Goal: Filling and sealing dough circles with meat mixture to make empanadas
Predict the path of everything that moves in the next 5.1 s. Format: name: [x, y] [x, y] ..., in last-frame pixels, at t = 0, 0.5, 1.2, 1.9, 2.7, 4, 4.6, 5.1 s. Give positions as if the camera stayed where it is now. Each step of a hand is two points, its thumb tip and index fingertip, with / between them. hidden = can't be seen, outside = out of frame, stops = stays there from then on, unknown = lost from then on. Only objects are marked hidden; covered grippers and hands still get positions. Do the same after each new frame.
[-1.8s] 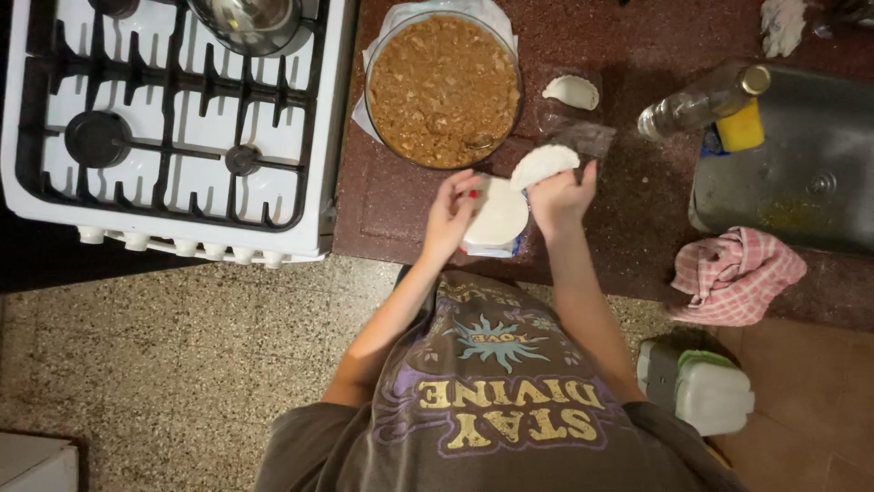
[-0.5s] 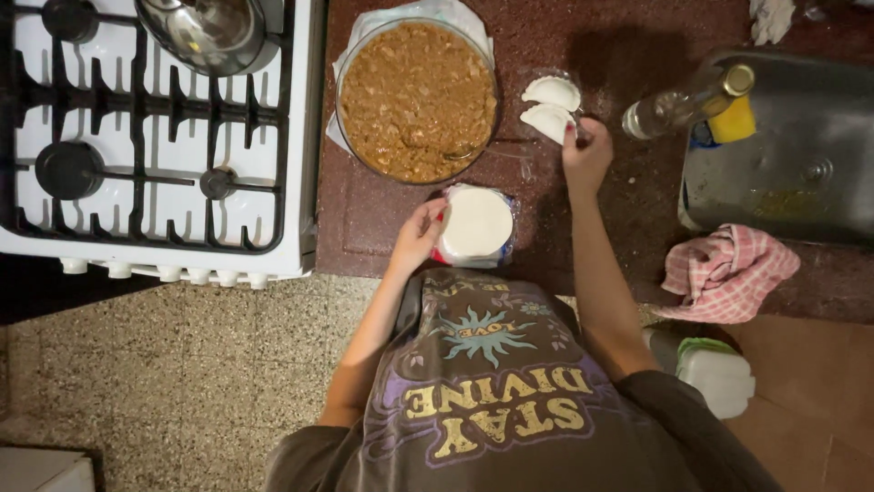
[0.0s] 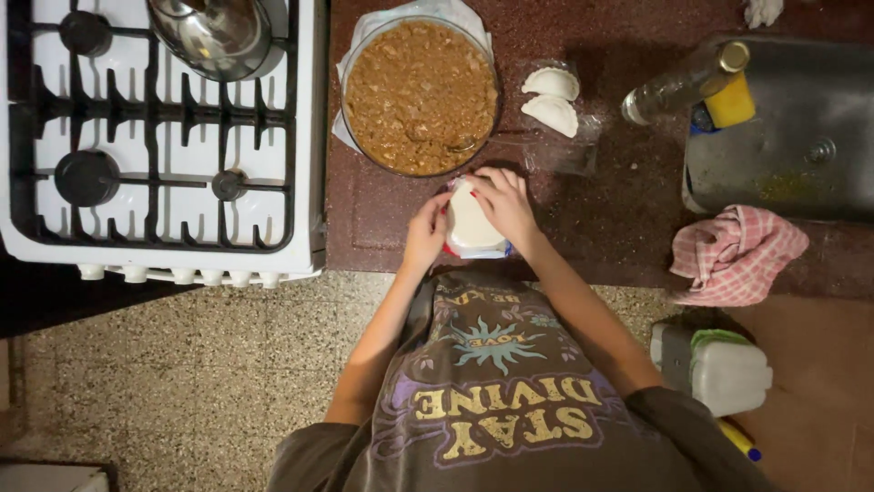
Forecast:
white dough disc: [474, 219] [474, 219] [537, 213] [503, 202] [419, 221] [399, 215] [389, 221] [382, 214]
clear plastic separator sheet: hidden hidden [548, 203] [538, 191] [578, 187] [558, 176] stops
left hand: [441, 214]/[452, 194] [448, 218]/[454, 193] [490, 216]/[463, 181] [475, 198]/[486, 186] [390, 209]/[406, 184] [379, 226]/[400, 197] [340, 243]/[357, 219] [328, 262]/[343, 241]
right hand: [477, 195]/[467, 181] [483, 190]/[475, 188] [587, 174]/[593, 170] [562, 195]/[587, 187] [626, 153]/[652, 152] [498, 153]/[515, 135] [492, 140]/[501, 139] [491, 146]/[485, 144]

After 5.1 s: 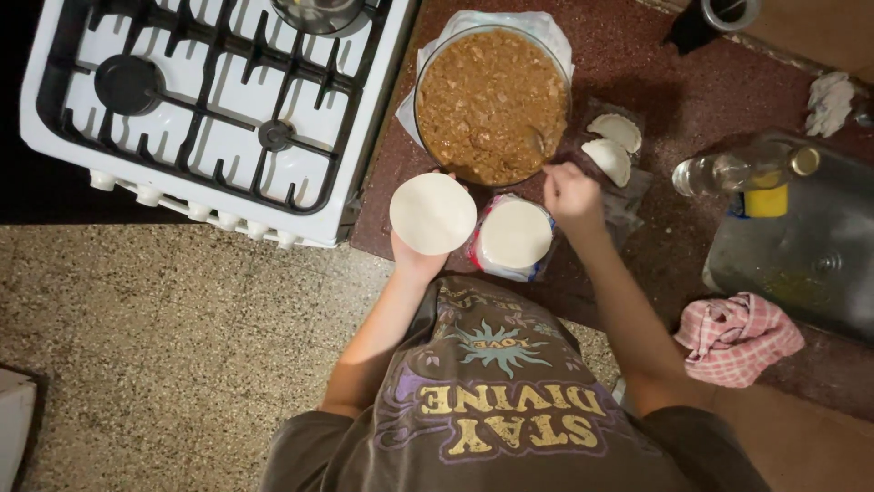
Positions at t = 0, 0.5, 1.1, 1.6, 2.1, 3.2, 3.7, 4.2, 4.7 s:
white dough disc: [433, 213] [424, 216] [415, 216] [423, 216] [428, 220] [426, 222] [448, 192] [504, 137] [503, 143]
metal spoon: [541, 154] [529, 165] [513, 163] [516, 162] [520, 164] [505, 157] [530, 155] [523, 143] [512, 152]
left hand: [362, 244]/[383, 228] [352, 250]/[372, 236] [339, 258]/[357, 246] [353, 245]/[370, 238] [351, 250]/[369, 247] [348, 243]/[362, 245] [359, 221]/[372, 226] [478, 127]/[496, 132] [480, 109]/[495, 124]
right hand: [548, 175]/[543, 172] [545, 182]/[542, 174] [525, 175]/[525, 166] [525, 184]/[524, 175] [530, 180]/[530, 175] [514, 170]/[513, 161] [540, 176]/[539, 166] [544, 179]/[537, 167] [545, 181]/[529, 173]

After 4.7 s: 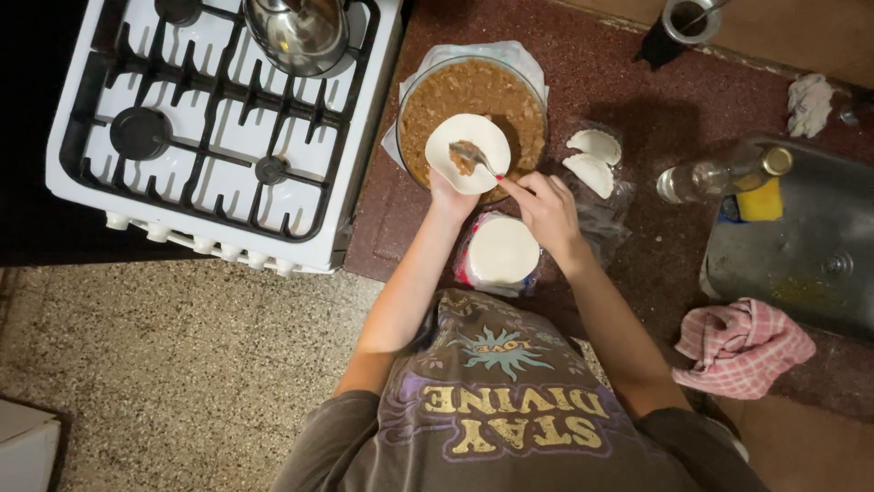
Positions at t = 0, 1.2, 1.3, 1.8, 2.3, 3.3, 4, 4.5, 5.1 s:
white dough disc: [467, 153] [452, 155] [448, 157] [400, 172] [406, 170] [399, 176] [405, 176] [398, 177] [393, 178]
metal spoon: [482, 163] [481, 166] [507, 161] [513, 167] [495, 171] [495, 168] [482, 166] [483, 166] [478, 156]
left hand: [444, 123]/[457, 136] [430, 132]/[444, 137] [426, 136]/[440, 139] [385, 159]/[395, 160] [387, 159]/[397, 158] [373, 171]/[381, 168] [377, 170]/[388, 160] [373, 171]/[383, 163] [370, 173]/[379, 169]
right hand: [518, 189]/[502, 182] [512, 188]/[502, 185] [528, 172]/[523, 173] [531, 179]/[521, 175] [510, 183]/[502, 176] [514, 179]/[510, 171] [499, 179]/[489, 172] [499, 176]/[497, 170] [500, 168]/[489, 161]

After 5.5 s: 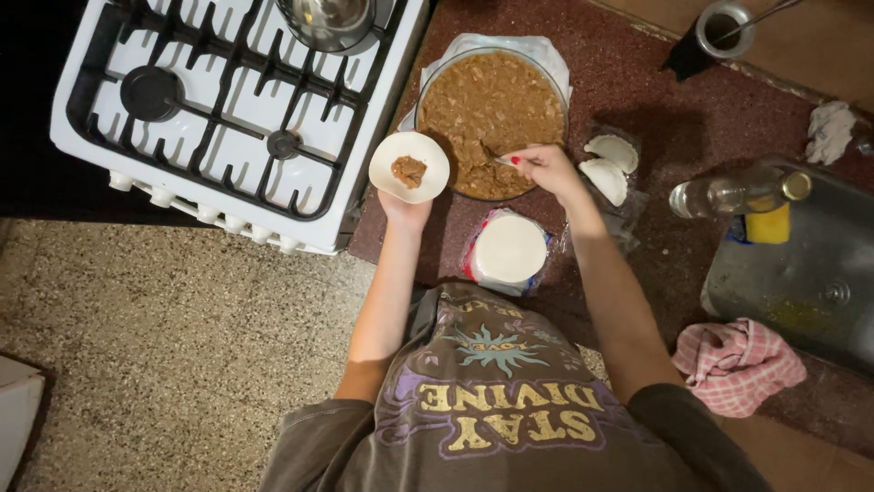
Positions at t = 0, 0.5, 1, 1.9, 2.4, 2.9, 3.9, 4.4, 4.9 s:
white dough disc: [410, 167] [435, 158] [472, 151] [473, 152] [475, 155] [469, 154] [473, 153] [469, 151] [464, 149]
metal spoon: [496, 157] [515, 153] [498, 158] [499, 158] [498, 161] [498, 167] [505, 151] [505, 162] [493, 170]
left hand: [388, 159]/[397, 160] [410, 151]/[424, 151] [449, 131]/[472, 119] [454, 136]/[465, 130] [461, 128]/[458, 138] [452, 144]/[464, 131] [447, 128]/[473, 116] [444, 129]/[467, 118] [435, 135]/[461, 119]
right hand: [515, 163]/[508, 157] [535, 174]/[530, 159] [523, 183]/[511, 176] [527, 179]/[514, 174] [527, 181]/[513, 175] [524, 187]/[513, 182] [533, 175]/[524, 165] [531, 182]/[526, 174] [528, 189]/[514, 185]

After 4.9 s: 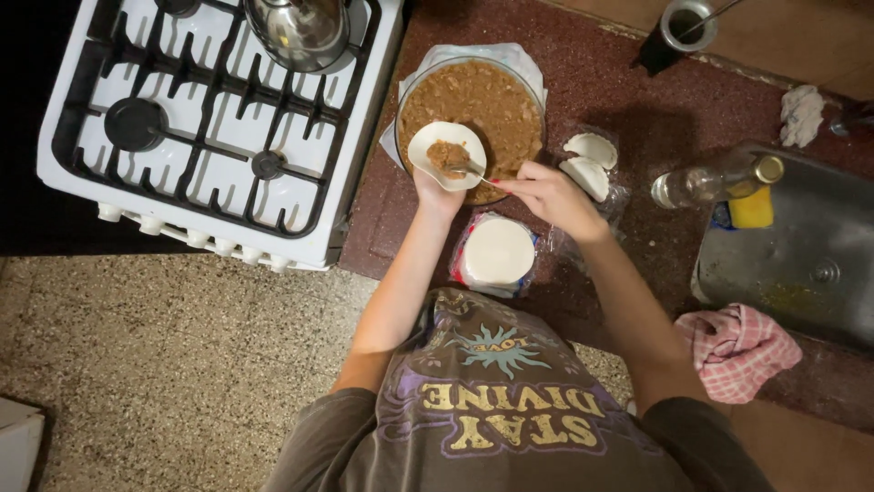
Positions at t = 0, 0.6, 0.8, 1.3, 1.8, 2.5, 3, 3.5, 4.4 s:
white dough disc: [447, 156] [423, 142] [427, 150] [452, 159] [461, 161] [453, 158] [448, 156] [445, 160] [446, 168]
metal spoon: [474, 174] [517, 158] [514, 157] [475, 171] [481, 150] [486, 159] [473, 168] [457, 156] [467, 180]
left hand: [417, 145]/[441, 127] [393, 134]/[404, 108] [396, 142]/[406, 116] [425, 143]/[446, 126] [440, 139]/[461, 125] [427, 140]/[448, 124] [419, 135]/[436, 131] [418, 145]/[440, 125] [408, 164]/[434, 141]
right hand: [510, 189]/[496, 187] [550, 176]/[538, 175] [539, 185]/[529, 176] [503, 193]/[493, 187] [516, 163]/[505, 161] [520, 177]/[507, 169] [509, 183]/[496, 177] [496, 179]/[478, 173] [496, 205]/[483, 195]

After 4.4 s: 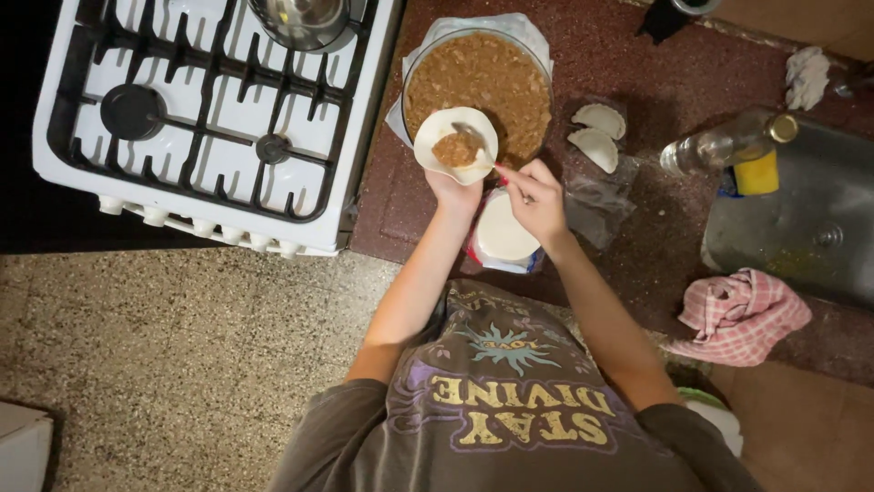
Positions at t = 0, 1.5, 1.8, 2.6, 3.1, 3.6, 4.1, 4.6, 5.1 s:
white dough disc: [455, 145] [454, 148] [472, 144] [480, 153] [490, 160] [492, 159] stops
metal spoon: [482, 152] [551, 178] hidden hidden hidden hidden hidden hidden hidden
left hand: [416, 142]/[441, 117] [417, 161]/[441, 141] [466, 146]/[453, 120] [492, 150]/[460, 116] [496, 155]/[477, 125] [490, 153]/[478, 131] [491, 151]/[478, 129] [499, 146]/[487, 134] [503, 147]/[493, 142]
right hand: [510, 178]/[497, 168] [473, 190]/[479, 177] [497, 149]/[500, 149] [499, 148]/[509, 145] [505, 157]/[516, 153] [507, 159]/[523, 135] [509, 153]/[521, 134] [526, 147]/[520, 145] [539, 153]/[531, 149]

